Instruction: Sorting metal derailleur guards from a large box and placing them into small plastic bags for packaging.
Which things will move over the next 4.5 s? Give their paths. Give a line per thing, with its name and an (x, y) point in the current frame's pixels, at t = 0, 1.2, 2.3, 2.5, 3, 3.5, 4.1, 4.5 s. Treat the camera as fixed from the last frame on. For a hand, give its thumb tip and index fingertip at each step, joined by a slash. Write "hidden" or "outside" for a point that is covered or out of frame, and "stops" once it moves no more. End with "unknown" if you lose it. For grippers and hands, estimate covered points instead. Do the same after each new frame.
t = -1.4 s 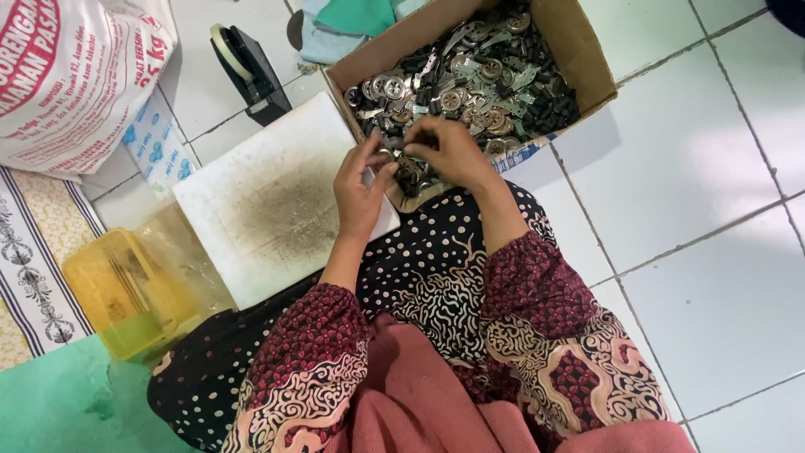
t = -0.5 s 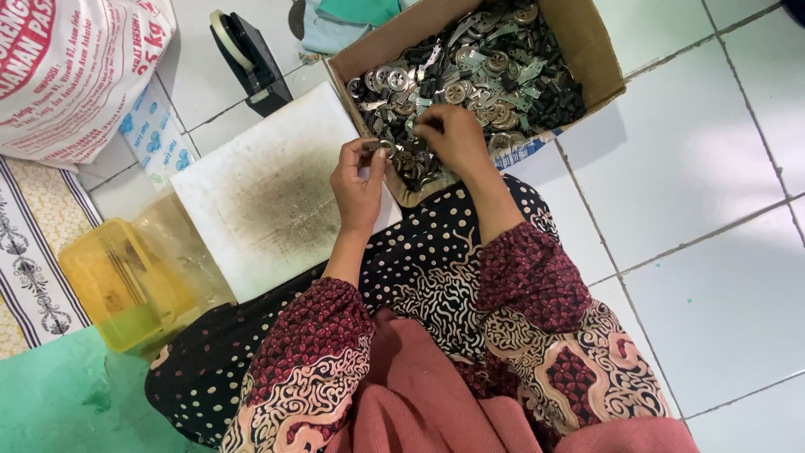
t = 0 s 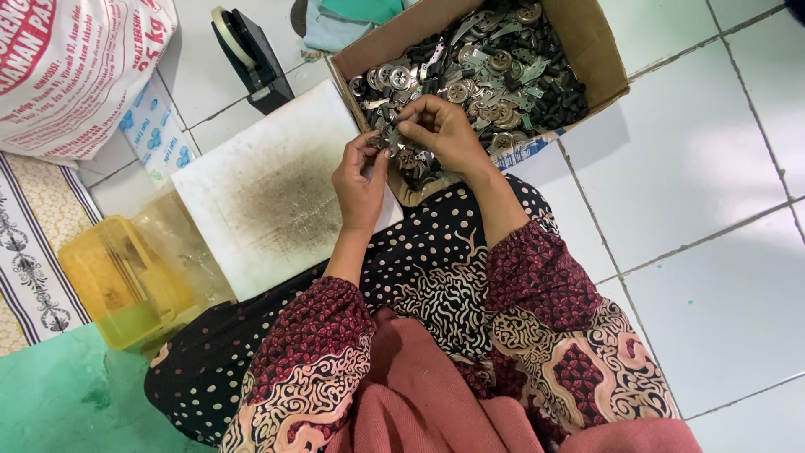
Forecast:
small bunch of flat metal guards: (386, 138) (328, 168) (281, 180) stops
small bunch of flat metal guards: hidden hidden hidden hidden hidden (422, 101) (400, 100) (399, 100)
left hand: (387, 150)/(377, 135) (312, 163)/(311, 163) (339, 164)/(325, 144) (421, 142)/(422, 118) (413, 143)/(416, 137) (417, 108)/(416, 85) (387, 98)/(396, 86) (388, 100)/(395, 90)
right hand: (400, 127)/(400, 116) (331, 174)/(324, 153) (420, 109)/(417, 93) (452, 127)/(455, 115) (460, 112)/(463, 108) (433, 117)/(430, 108) (425, 127)/(416, 120) (450, 116)/(457, 116)

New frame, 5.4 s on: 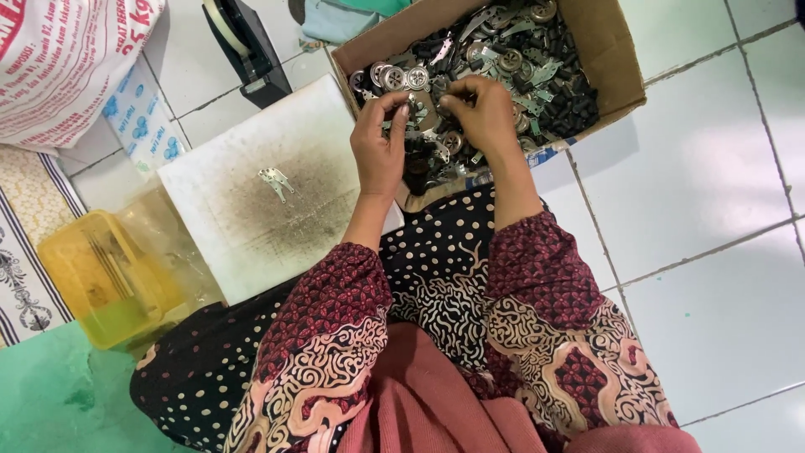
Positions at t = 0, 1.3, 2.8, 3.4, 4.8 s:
small bunch of flat metal guards: (420, 108) (409, 109) (240, 195) (262, 190) (262, 190)
left hand: (404, 107)/(408, 97) (400, 123)/(401, 107) (216, 196)/(211, 183) (385, 139)/(391, 90) (403, 126)/(393, 94)
right hand: (442, 100)/(443, 94) (437, 88)/(434, 83) (346, 150)/(335, 133) (402, 134)/(388, 122) (414, 118)/(410, 108)

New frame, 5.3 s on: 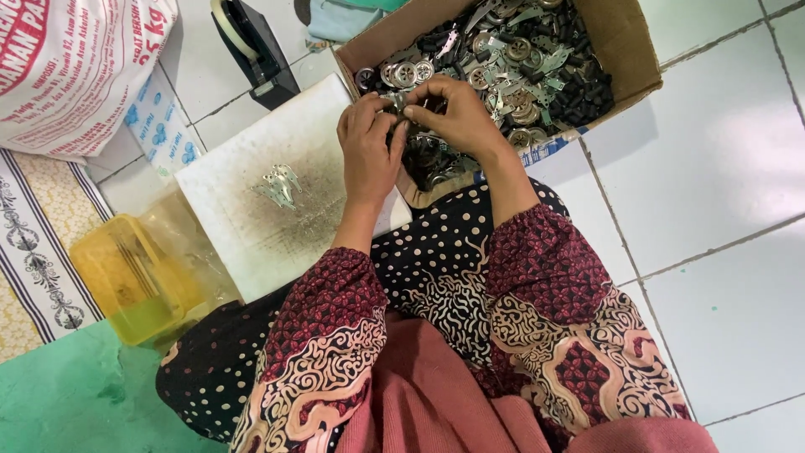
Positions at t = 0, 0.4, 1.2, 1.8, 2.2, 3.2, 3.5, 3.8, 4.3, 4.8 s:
flat metal derailleur guard: (399, 109) (402, 106) (278, 184) (262, 187) (269, 187) (298, 181) stops
small bunch of flat metal guards: hidden hidden hidden hidden hidden hidden hidden (414, 78) (420, 76) (419, 59)
left hand: (407, 121)/(399, 124) (405, 120)/(398, 118) (281, 199)/(259, 166) (274, 211)/(260, 182) (282, 210)/(267, 181) (405, 117)/(413, 95) (435, 100)/(431, 102) (423, 85)/(415, 72) (423, 86)/(418, 61) (424, 78)/(402, 44)
right hand: (407, 111)/(407, 107) (411, 102)/(413, 102) (374, 140)/(371, 130) (278, 200)/(275, 201) (294, 197)/(287, 198) (467, 101)/(466, 99) (470, 75)/(469, 70) (458, 68)/(461, 63) (432, 82)/(430, 68) (441, 61)/(443, 57)

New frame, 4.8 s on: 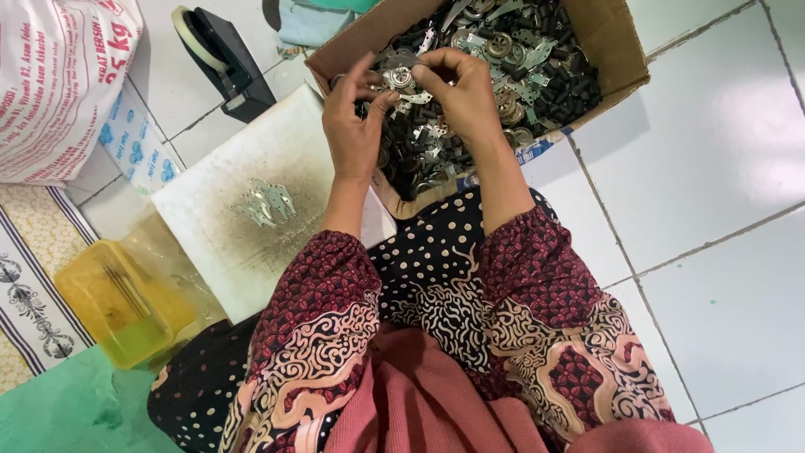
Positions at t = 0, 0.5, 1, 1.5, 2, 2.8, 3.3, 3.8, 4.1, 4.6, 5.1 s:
small bunch of flat metal guards: (392, 68) (374, 81) (375, 86) (254, 227) (239, 216) (241, 217) stops
left hand: (396, 90)/(371, 56) (384, 85)/(384, 79) (385, 87)/(382, 85) (233, 235)/(233, 238) (209, 241)/(199, 228) (206, 243)/(196, 225) (408, 194)/(399, 158) (437, 196)/(430, 190) stops
right hand: (413, 71)/(415, 67) (422, 100)/(420, 69) (417, 90)/(419, 82) (408, 96)/(406, 88) (263, 215)/(250, 209) (250, 200)/(242, 190) (524, 78)/(542, 44) (451, 123)/(459, 98) (470, 27)/outside (450, 161)/(429, 124) (488, 68)/(481, 55)

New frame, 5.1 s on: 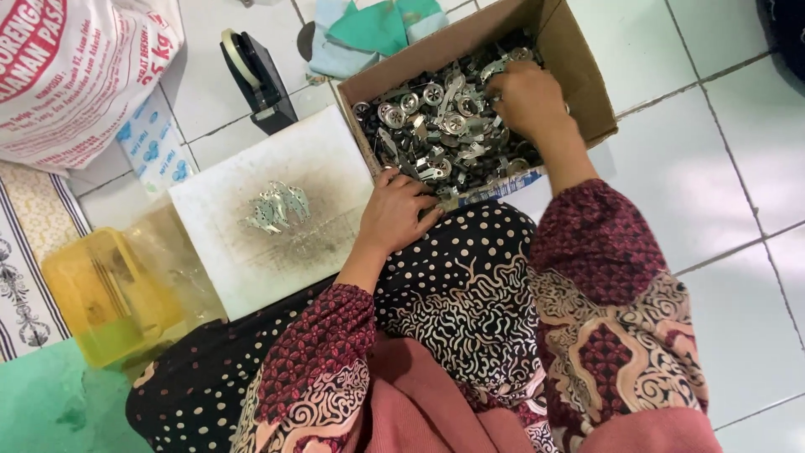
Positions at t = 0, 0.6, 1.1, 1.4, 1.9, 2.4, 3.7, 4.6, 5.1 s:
left hand: (443, 209)/(435, 205) (441, 210)/(434, 205) (442, 210)/(434, 203) (441, 206)/(434, 204) (440, 208)/(434, 205) (439, 208)/(433, 204) (228, 244)/(202, 230) (225, 241)/(213, 230) (355, 227)/(345, 202)
right hand: (493, 107)/(487, 96) (502, 112)/(503, 113) (472, 133)/(458, 110) (492, 128)/(493, 118) (473, 122)/(468, 111) (484, 135)/(485, 135) (266, 231)/(256, 218) (340, 160)/(333, 152) (481, 145)/(477, 133)

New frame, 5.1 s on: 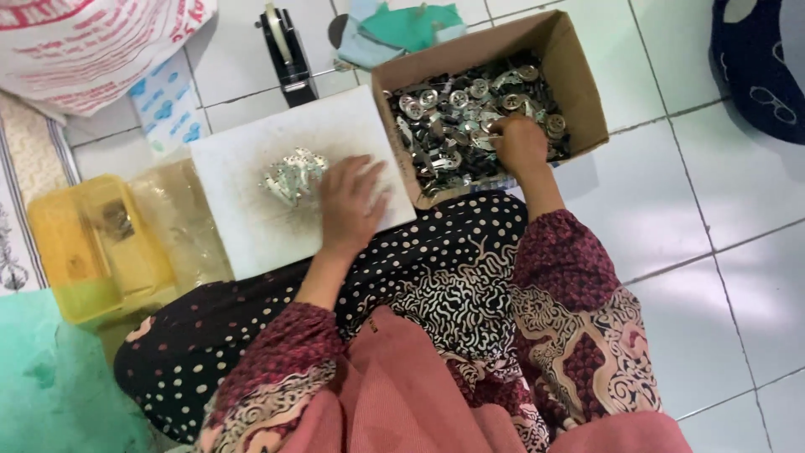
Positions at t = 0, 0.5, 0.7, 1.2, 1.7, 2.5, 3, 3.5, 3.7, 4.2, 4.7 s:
flat metal derailleur guard: hidden hidden hidden (463, 129) (455, 135) (315, 161) (288, 176) hidden hidden hidden hidden
flat metal derailleur guard: hidden hidden hidden hidden (465, 135) (460, 132) (340, 169) (309, 172) (307, 172) (303, 174) hidden
left hand: (388, 191)/(384, 165) (461, 181)/(461, 164) (462, 174)/(465, 155) (462, 143)/(456, 120) (452, 143)/(451, 128) (312, 158)/(313, 155) (306, 200)/(310, 190) (305, 218)/(290, 196) (307, 219)/(291, 195) (284, 225)/(264, 195) (175, 254)/(144, 237)
right hand: (494, 142)/(492, 131) (484, 149)/(493, 131) (482, 147)/(487, 143) (467, 141)/(465, 134) (468, 135)/(468, 133) (458, 140)/(463, 122) (342, 167)/(341, 155) (315, 167)/(314, 156) (316, 169)/(315, 158) (310, 168)/(309, 160) (198, 208)/(189, 194)

